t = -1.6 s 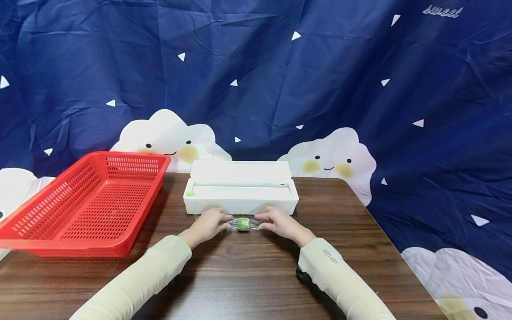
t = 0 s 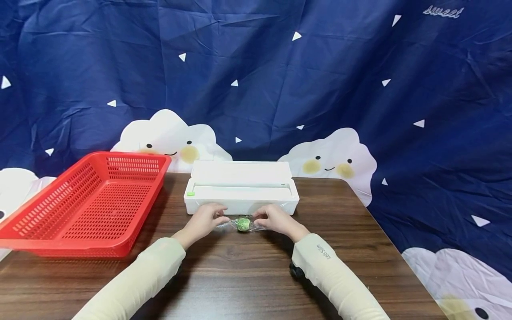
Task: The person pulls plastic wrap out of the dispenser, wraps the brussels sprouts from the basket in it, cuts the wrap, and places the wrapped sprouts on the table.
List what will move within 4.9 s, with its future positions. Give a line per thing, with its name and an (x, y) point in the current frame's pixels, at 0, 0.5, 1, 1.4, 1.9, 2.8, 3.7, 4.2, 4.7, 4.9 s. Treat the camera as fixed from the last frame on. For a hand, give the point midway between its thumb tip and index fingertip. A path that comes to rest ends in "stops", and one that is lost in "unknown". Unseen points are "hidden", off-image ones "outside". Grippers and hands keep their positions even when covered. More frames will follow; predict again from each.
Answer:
green slide cutter tab: (190, 194) (190, 194) (190, 194) (190, 194) (190, 194) (191, 192) (197, 193) (216, 193) (231, 194) (237, 193)
left hand: (235, 213) (215, 192) (196, 189) (195, 193) (199, 191) stops
right hand: (259, 220) (249, 208) (236, 195) (227, 189) (210, 189) (200, 193) (207, 193) (223, 194) (239, 194) (244, 194)

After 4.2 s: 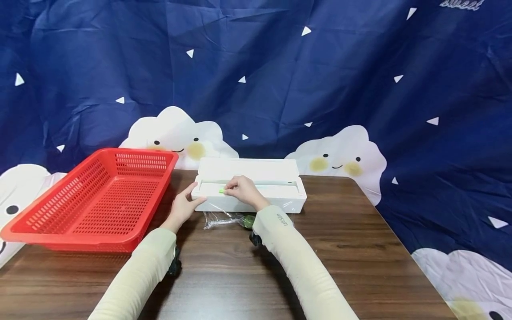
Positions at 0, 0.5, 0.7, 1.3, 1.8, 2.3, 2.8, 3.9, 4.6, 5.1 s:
clear plastic wrap sheet: (237, 220) (237, 220) (237, 220) (237, 220) (237, 220) (237, 220) (237, 220) (237, 220) (253, 222) (253, 222)
green slide cutter tab: (222, 191) (237, 191) (244, 191) (255, 192) (279, 193) (295, 193) (302, 194) stops
left hand: (207, 189) (207, 189) (207, 189) (207, 190) (207, 190) (207, 190) (207, 190) (208, 190) (210, 200) (211, 201)
right hand: (230, 192) (245, 192) (251, 192) (264, 192) (287, 193) (303, 194) (307, 194) (300, 194) (300, 197) (299, 200)

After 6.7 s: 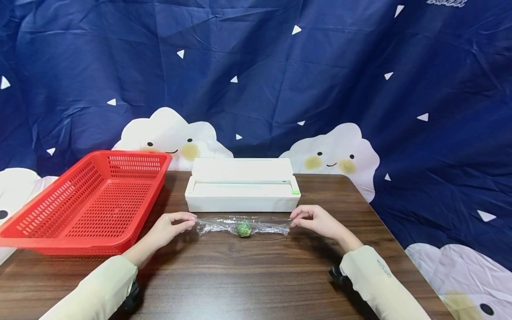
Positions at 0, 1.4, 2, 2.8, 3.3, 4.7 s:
clear plastic wrap sheet: (243, 226) (244, 235) (245, 236) (249, 236) (246, 235) (244, 233)
left hand: (202, 222) (203, 244) (202, 236) (238, 228) (242, 229) (242, 231)
right hand: (299, 220) (301, 243) (299, 237) (271, 221) (258, 228) (260, 234)

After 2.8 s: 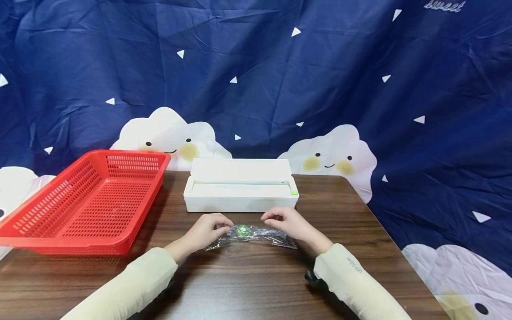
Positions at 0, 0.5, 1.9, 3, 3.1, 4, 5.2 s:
green brussels sprout: (243, 232) (243, 231) (243, 231) (240, 235) (240, 236) (241, 241) (243, 243)
left hand: (237, 228) (240, 229) (240, 231) (238, 235) (238, 236) (228, 244) (207, 244)
right hand: (270, 221) (257, 228) (259, 234) (256, 238) (256, 238) (261, 244) (273, 246)

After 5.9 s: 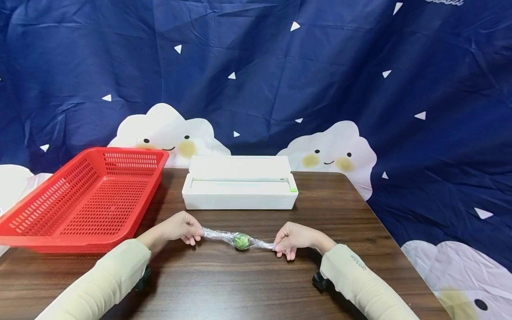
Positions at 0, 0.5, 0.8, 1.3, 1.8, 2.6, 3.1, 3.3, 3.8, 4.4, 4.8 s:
left hand: (209, 236) (211, 227) (216, 218) (219, 215) (231, 226) (238, 226) stops
right hand: (280, 251) (279, 254) (279, 259) (277, 261) (273, 265) (267, 270) (261, 256) (261, 252) stops

